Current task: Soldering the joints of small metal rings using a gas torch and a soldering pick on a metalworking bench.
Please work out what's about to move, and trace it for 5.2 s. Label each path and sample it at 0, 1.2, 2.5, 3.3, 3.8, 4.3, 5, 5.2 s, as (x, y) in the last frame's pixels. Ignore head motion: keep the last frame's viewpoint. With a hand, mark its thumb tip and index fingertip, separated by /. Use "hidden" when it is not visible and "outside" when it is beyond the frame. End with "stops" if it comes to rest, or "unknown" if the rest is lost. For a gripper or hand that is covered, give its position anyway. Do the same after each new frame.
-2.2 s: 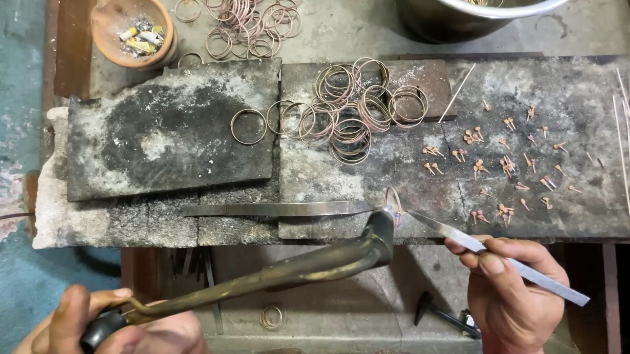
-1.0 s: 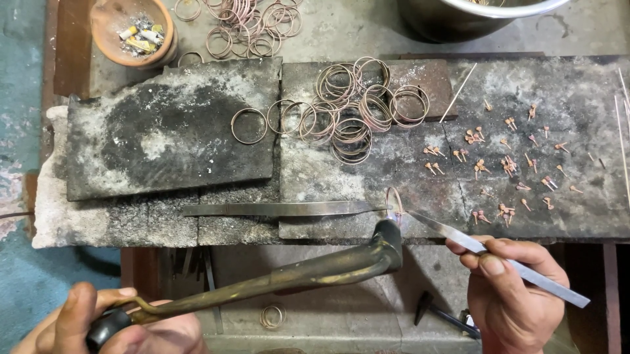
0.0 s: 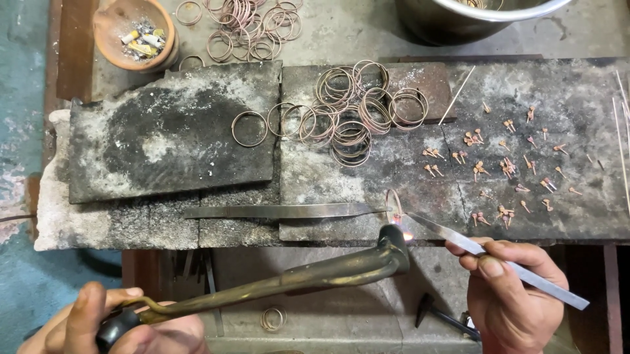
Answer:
brass gas torch: (262, 288) (258, 296) (259, 298) (259, 298) (232, 291) (236, 278) (279, 266) (278, 266)
flat silver tweezers: (502, 262) (501, 262) (501, 263) (501, 263) (500, 262) (501, 264) (468, 298) (470, 298)
left hand: (153, 317)/(98, 295) (153, 319)/(94, 283) (91, 285)/(149, 305) (146, 333)/(106, 279) (41, 332)/(82, 347) (77, 311)/(122, 306) (177, 317)/(137, 282) (176, 319)/(138, 281)
right hand: (487, 268)/(495, 249) (485, 269)/(495, 250) (485, 270)/(496, 251) (486, 271)/(497, 251) (485, 270)/(494, 251) (497, 272)/(497, 250) (466, 304)/(470, 290) (464, 300)/(467, 287)

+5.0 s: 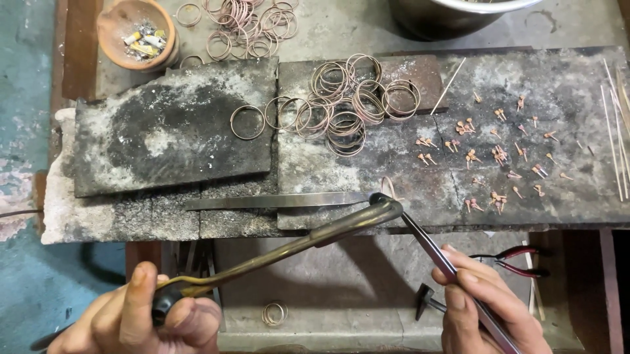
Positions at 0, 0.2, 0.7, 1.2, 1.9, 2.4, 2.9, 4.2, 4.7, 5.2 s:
brass gas torch: (276, 256) (275, 255) (274, 255) (271, 258) (275, 254) (269, 254) (228, 256) (389, 94) (384, 97) (386, 107)
flat silver tweezers: (461, 282) (462, 282) (475, 280) (480, 268) (480, 270) (479, 267) (510, 256) (496, 268) (439, 304) (483, 246)
copper wire ring: (388, 190) (388, 190) (388, 190) (388, 190) (388, 190) (388, 190) (388, 190) (407, 190) (379, 204) (387, 196)
left hand: (176, 304)/(138, 269) (176, 305)/(138, 268) (173, 305)/(138, 267) (170, 305)/(130, 269) (172, 304)/(141, 264) (169, 305)/(130, 267) (107, 332)/(59, 289) (297, 212)/(294, 186) stops
right hand: (458, 288)/(462, 275) (456, 284)/(459, 272) (464, 275)/(470, 265) (471, 272)/(477, 256) (472, 271)/(477, 256) (476, 272)/(481, 255) (509, 259)/(515, 244) (466, 243)/(482, 243) (420, 276)/(429, 272) (475, 239)/(468, 230)

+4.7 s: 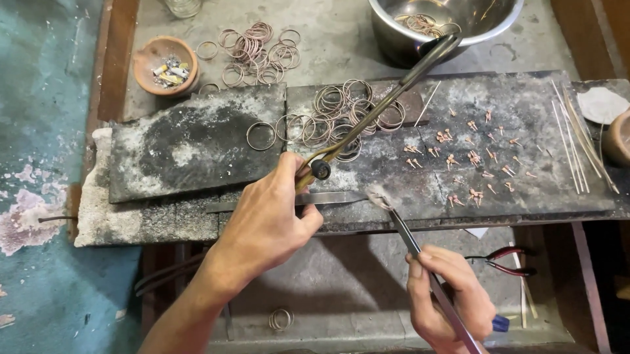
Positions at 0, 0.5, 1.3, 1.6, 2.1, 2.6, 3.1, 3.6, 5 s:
brass gas torch: (379, 109) (382, 117) (381, 119) (381, 120) (382, 118) (367, 105) (219, 175) (208, 199) (213, 192)
flat silver tweezers: (435, 283) (471, 235) (468, 225) (469, 225) (471, 226) (519, 225) (523, 138) (542, 134) (511, 162)
left hand: (310, 206)/(306, 186) (312, 206)/(307, 187) (311, 205)/(309, 187) (310, 206)/(308, 189) (311, 206)/(308, 184) (315, 203)/(275, 186) (155, 259)/(144, 242) (148, 275)/(116, 259) (153, 261)/(124, 240)
right hand: (417, 261)/(425, 256) (464, 229)/(457, 222) (452, 217)/(447, 213) (457, 219)/(449, 214) (454, 216)/(449, 213) (503, 209)/(496, 199) (498, 121)/(495, 127) (509, 114)/(508, 119) (486, 142)/(487, 142)

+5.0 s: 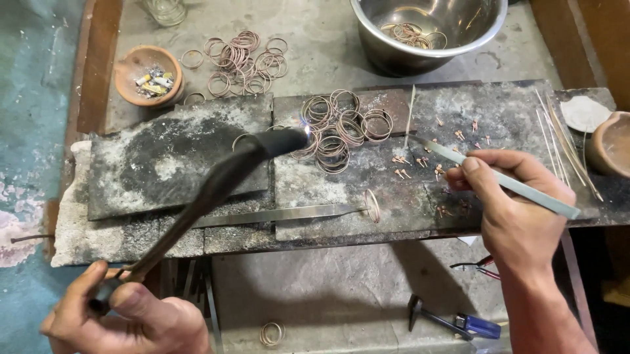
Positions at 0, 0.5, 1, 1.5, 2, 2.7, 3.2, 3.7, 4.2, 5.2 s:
brass gas torch: (192, 213) (265, 227) (269, 268) (273, 262) (273, 262) (273, 260) (273, 260) (273, 261) (229, 234) (227, 236)
flat silver tweezers: (494, 177) (475, 253) (467, 240) (466, 241) (465, 241) (465, 243) (464, 244) (464, 243) (495, 193) (490, 236)
thin solder wire: (409, 116) (409, 149) (409, 178) hidden hidden hidden hidden hidden (415, 129) (405, 130)
left hand: (124, 292)/(96, 267) (184, 280)/(159, 247) (163, 325)/(138, 284) (166, 319)/(142, 276) (164, 318)/(142, 275) (161, 313)/(142, 273) (160, 315)/(142, 274) (160, 315)/(143, 273) (134, 309)/(105, 271) (137, 305)/(106, 269)
right hand: (469, 157)/(470, 157) (466, 257)/(472, 239) (462, 252)/(469, 236) (461, 253)/(468, 237) (462, 254)/(469, 238) (461, 257)/(468, 238) (459, 256)/(465, 239) (457, 254)/(464, 239) (465, 178)/(467, 174) (464, 222)/(468, 215)

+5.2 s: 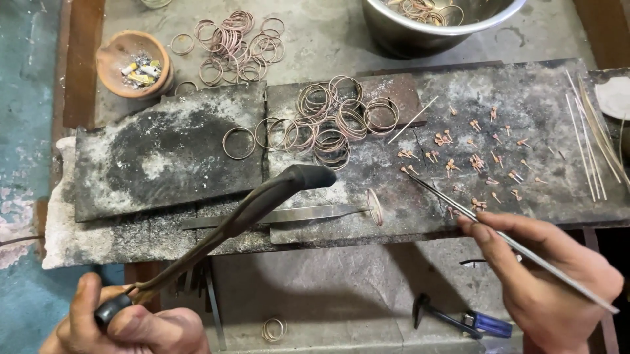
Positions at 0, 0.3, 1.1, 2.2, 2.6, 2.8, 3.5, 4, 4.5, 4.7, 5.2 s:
brass gas torch: (217, 238) (218, 238) (216, 239) (254, 266) (262, 261) (263, 261) (270, 271) stops
flat silver tweezers: (507, 240) (497, 248) (481, 261) (490, 260) (490, 253) (490, 251) (495, 242) (493, 242) stops
small copper stud: (405, 170) (381, 204) (383, 211) (396, 205) (392, 208) (392, 209) hidden hidden hidden hidden hidden
left hand: (114, 319)/(84, 278) (113, 316)/(85, 277) (109, 318)/(83, 279) (137, 326)/(110, 287) (146, 319)/(125, 279) (147, 314)/(126, 276) (159, 330)/(133, 295) (155, 330)/(126, 294) stops
right hand: (478, 223)/(483, 215) (464, 252)/(471, 241) (465, 245)/(469, 245) (478, 260)/(481, 241) (469, 253)/(477, 240) (471, 253)/(477, 232) (476, 243)/(480, 230) (472, 244)/(476, 231) stops

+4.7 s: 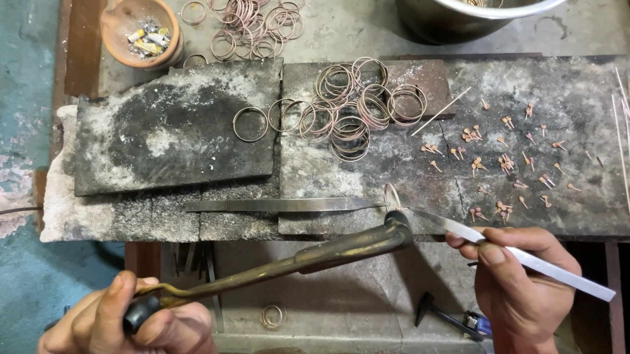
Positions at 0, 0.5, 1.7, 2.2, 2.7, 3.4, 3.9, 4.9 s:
left hand: (147, 323)/(120, 274) (149, 322)/(122, 277) (156, 317)/(124, 278) (153, 320)/(122, 282) (152, 312)/(123, 277) (153, 315)/(123, 279) (157, 311)/(123, 279) (154, 317)/(122, 279)

